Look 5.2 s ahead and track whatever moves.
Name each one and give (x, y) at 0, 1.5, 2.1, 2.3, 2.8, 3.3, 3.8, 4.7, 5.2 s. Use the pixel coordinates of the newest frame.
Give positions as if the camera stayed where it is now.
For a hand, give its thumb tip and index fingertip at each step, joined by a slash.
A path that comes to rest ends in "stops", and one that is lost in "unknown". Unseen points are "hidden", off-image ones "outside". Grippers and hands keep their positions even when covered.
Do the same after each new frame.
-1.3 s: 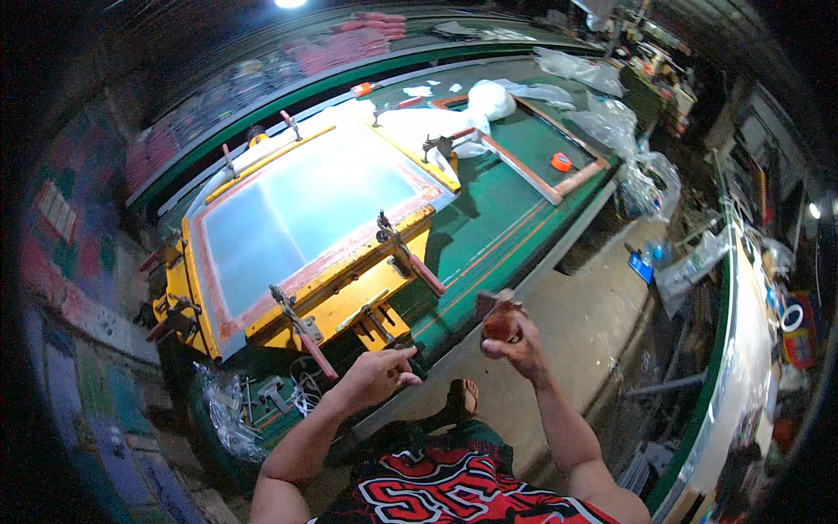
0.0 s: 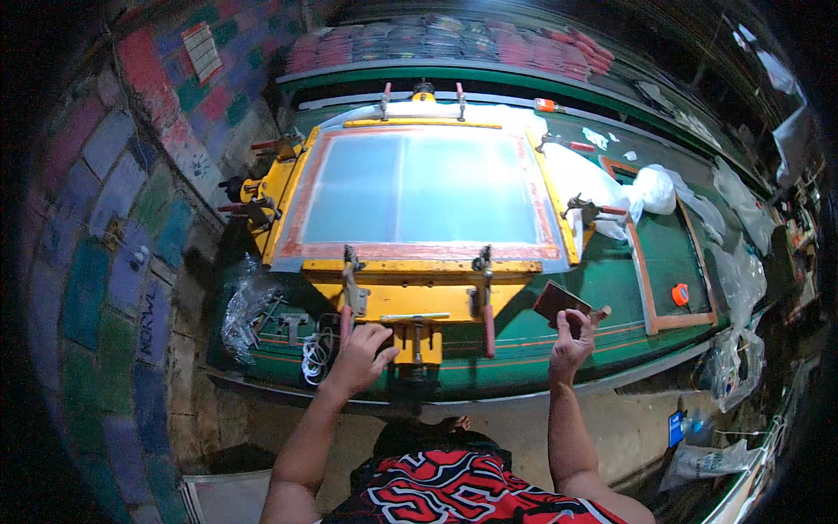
small flat brown scraper block: (559, 304) (309, 260) (363, 254) (334, 258) (408, 260) (473, 258) (447, 264) (492, 258) (534, 264)
left hand: (394, 352)/(387, 333) (368, 331)/(350, 301) (369, 332)/(347, 293) (370, 329)/(353, 294) (412, 310)/(399, 281) (463, 320)/(456, 294) (503, 317)/(499, 297) (493, 320)/(494, 301) (489, 317)/(492, 300)
right hand: (561, 315)/(567, 312) (332, 250)/(324, 253) (376, 241)/(369, 247) (351, 248)/(339, 259) (424, 253)/(420, 252) (484, 249)/(478, 254) (457, 260)/(454, 257) (494, 256)/(496, 252) (537, 263)/(534, 259)

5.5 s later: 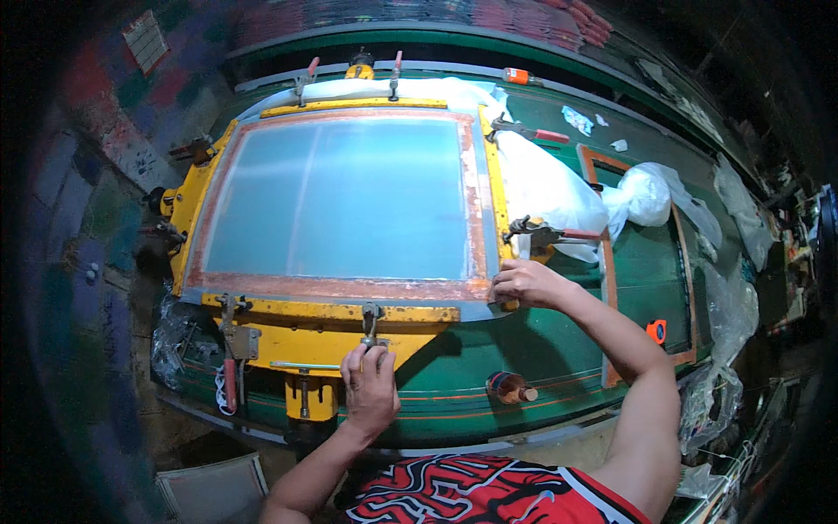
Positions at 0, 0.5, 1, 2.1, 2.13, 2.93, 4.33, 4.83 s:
small flat brown scraper block: (498, 297) (487, 296) (485, 286) (444, 267) (438, 267) (409, 274) (364, 273) (339, 285)
right hand: (509, 299)/(501, 294) (494, 298)/(483, 292) (501, 288)/(489, 281) (459, 269)/(443, 266) (453, 269)/(437, 266) (421, 279)/(411, 271) (379, 273)/(369, 269) (352, 282)/(340, 280)

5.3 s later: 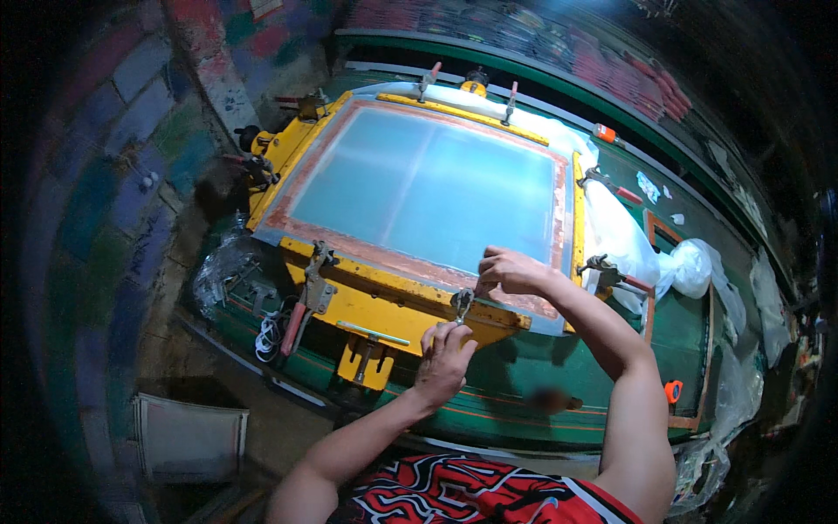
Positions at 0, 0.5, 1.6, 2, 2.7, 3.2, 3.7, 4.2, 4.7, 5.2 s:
small flat brown scraper block: (483, 286) (444, 263) (291, 229) (335, 234) (405, 254) (338, 238) (216, 278) (199, 260) (214, 237) (232, 239)
left hand: (460, 360)/(472, 343) (395, 358)/(400, 339) (334, 345)/(325, 305) (330, 338)/(320, 301) (327, 339)/(318, 303) (315, 345)/(298, 304) (185, 309)/(173, 288) (167, 304)/(161, 287) (172, 257)/(169, 240) (187, 221)/(191, 204)
right hand: (493, 283)/(482, 283) (457, 261)/(448, 258) (313, 223)/(290, 227) (351, 226)/(344, 228) (418, 247)/(410, 247) (348, 247)/(343, 236) (216, 282)/(219, 274) (199, 265)/(203, 256) (212, 238)/(219, 232) (231, 237)/(243, 235)

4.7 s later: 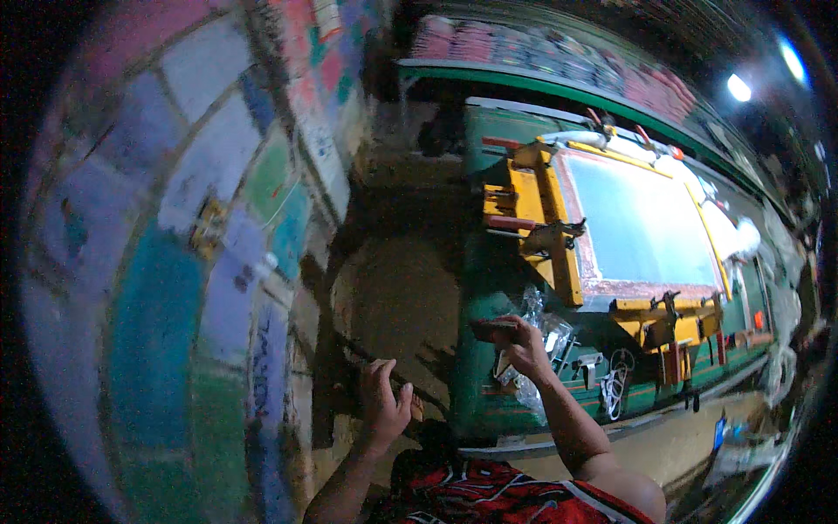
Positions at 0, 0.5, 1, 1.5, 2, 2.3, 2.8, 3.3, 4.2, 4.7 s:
small flat brown scraper block: (492, 331) (549, 323) (589, 366) (617, 256) (559, 160) (548, 161) (564, 200) (556, 180) (563, 198) (575, 266)
left hand: (407, 384)/(392, 361) (418, 323)/(418, 296) (475, 272)/(488, 248) (510, 173)/(519, 155) (528, 165)/(530, 148) (527, 167)/(529, 150) (523, 171)/(524, 153) (530, 166)/(521, 161) stops
right hand: (495, 333)/(493, 322) (561, 320)/(559, 314) (598, 363)/(596, 360) (614, 257)/(621, 250) (564, 165)/(559, 159) (556, 166)/(555, 163) (569, 202)/(568, 201) (563, 184)/(560, 181) (569, 203)/(569, 203) (578, 268)/(579, 262)

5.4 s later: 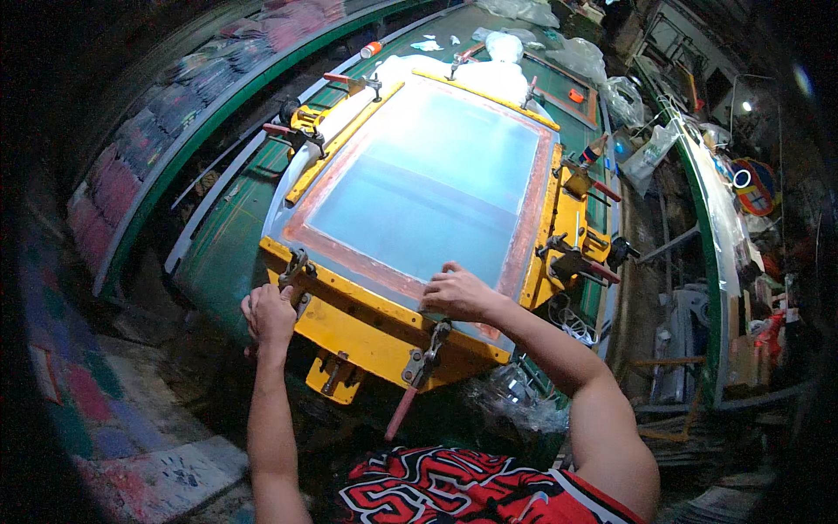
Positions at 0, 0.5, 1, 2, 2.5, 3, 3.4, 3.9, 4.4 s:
small flat brown scraper block: (431, 312) (493, 332) (499, 337) (437, 309) (308, 299) (232, 284) (207, 243) (197, 218) (203, 194)
left hand: (289, 289)/(279, 296) (288, 286)/(277, 293) (287, 285)/(277, 291) (292, 302)/(293, 284) (284, 313)/(286, 304) (199, 289)/(199, 285) (184, 250)/(185, 247) (181, 221)/(184, 219) (177, 199)/(179, 196)
right hand: (434, 307)/(425, 303) (500, 331)/(483, 327) (506, 339)/(495, 332) (441, 319)/(444, 300) (307, 307)/(314, 291) (230, 283)/(248, 271) (205, 239)/(227, 234) (196, 221)/(210, 215) (184, 209)/(215, 195)

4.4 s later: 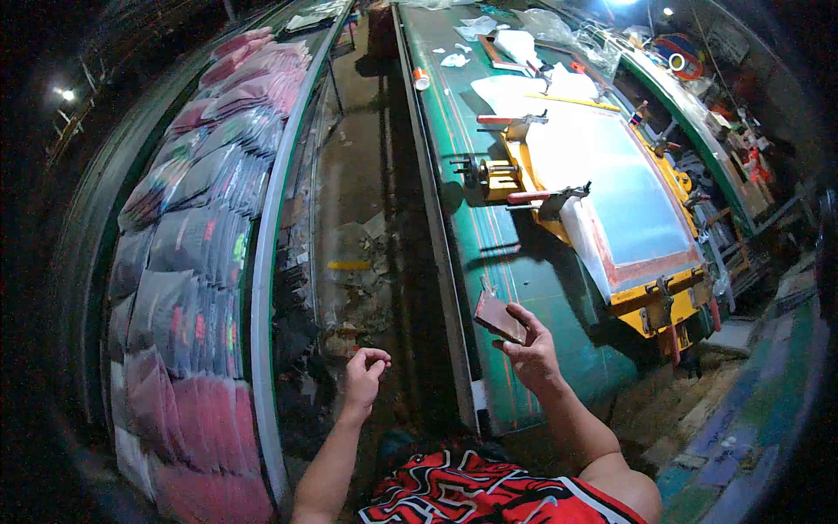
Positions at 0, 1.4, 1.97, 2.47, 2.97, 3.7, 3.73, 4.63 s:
small flat brown scraper block: (500, 317) (617, 268) (567, 129) (525, 110) (545, 138) (540, 137) (542, 139) (552, 157)
left hand: (384, 360)/(386, 355) (494, 184)/(497, 184) (505, 144)/(517, 130) (501, 149)/(511, 142) (497, 149)/(506, 141) (501, 142)/(506, 134) stops
right hand: (502, 352)/(510, 307) (616, 270)/(624, 262) (574, 134)/(567, 127) (529, 112)/(529, 111) (551, 141)/(545, 139) (547, 139)/(542, 136) (548, 142)/(544, 139) (558, 162)/(555, 160)

